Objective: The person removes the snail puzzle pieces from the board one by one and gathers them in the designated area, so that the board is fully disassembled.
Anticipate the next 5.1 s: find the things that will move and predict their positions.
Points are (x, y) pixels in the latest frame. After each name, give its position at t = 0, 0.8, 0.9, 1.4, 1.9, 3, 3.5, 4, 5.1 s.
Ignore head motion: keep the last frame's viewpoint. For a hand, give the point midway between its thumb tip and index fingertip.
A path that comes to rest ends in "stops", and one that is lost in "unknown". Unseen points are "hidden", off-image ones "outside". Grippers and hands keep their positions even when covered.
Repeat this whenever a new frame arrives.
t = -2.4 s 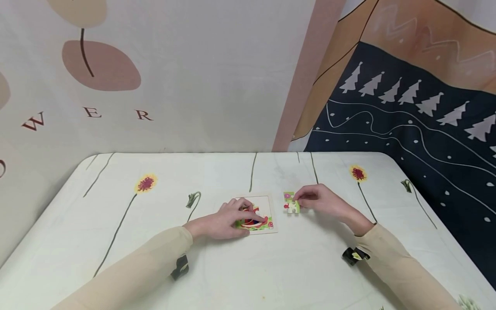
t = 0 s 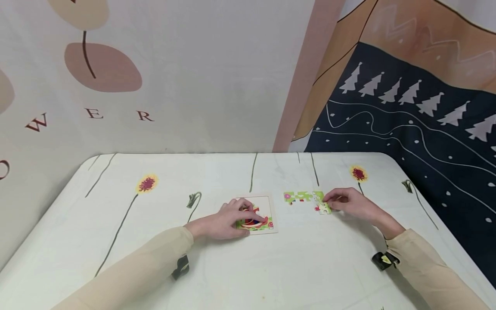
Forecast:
left hand: (249, 228) (249, 229) (249, 229) (246, 228) (237, 227) stops
right hand: (319, 203) (319, 203) (319, 203) (313, 201) (296, 199) (262, 204) (252, 207) (250, 207) (248, 204)

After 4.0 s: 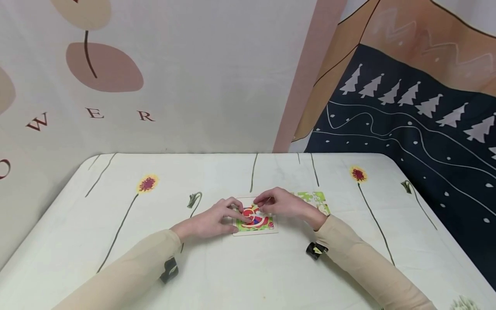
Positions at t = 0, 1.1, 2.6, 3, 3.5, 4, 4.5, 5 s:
red and yellow patterned puzzle piece: (255, 211) (255, 208) (277, 203) (286, 202) (298, 203) (306, 207) (309, 209) (309, 209)
right hand: (250, 207) (249, 205) (273, 196) (282, 195) (294, 195) (300, 200) stops

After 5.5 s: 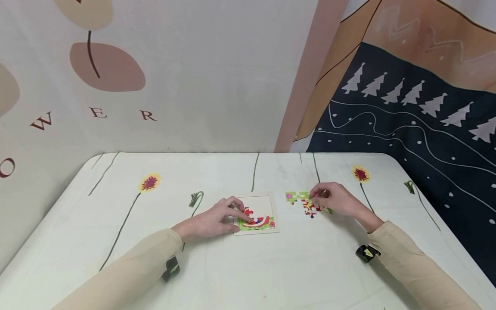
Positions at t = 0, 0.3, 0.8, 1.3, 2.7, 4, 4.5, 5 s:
right hand: (306, 200) (305, 203) (304, 202) (289, 202) (248, 207) (240, 209) (240, 207) (244, 206)

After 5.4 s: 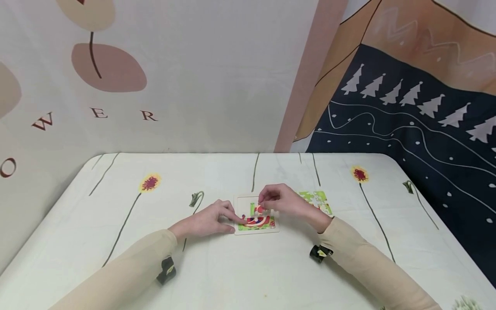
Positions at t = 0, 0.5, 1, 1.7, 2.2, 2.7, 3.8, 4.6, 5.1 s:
green-edged puzzle piece with red patch: (257, 209) (269, 207) (283, 207) (294, 208) stops
right hand: (254, 204) (266, 202) (279, 202) (289, 202) (291, 204) (291, 205) (280, 207) (266, 213) (264, 217)

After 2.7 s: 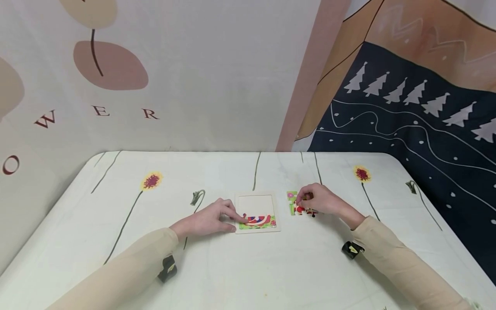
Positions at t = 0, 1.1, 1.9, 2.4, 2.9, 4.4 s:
left hand: (234, 228) (242, 226) (249, 225) stops
right hand: (292, 205) (282, 207) (267, 212) (265, 216) (265, 215) (269, 212)

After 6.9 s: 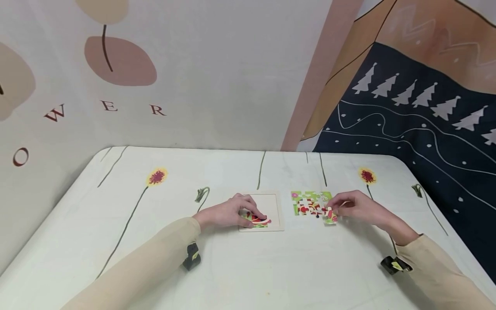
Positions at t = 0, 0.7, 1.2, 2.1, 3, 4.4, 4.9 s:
right hand: (324, 210) (329, 215) (331, 216) (327, 215) (300, 218) (261, 220) (262, 220)

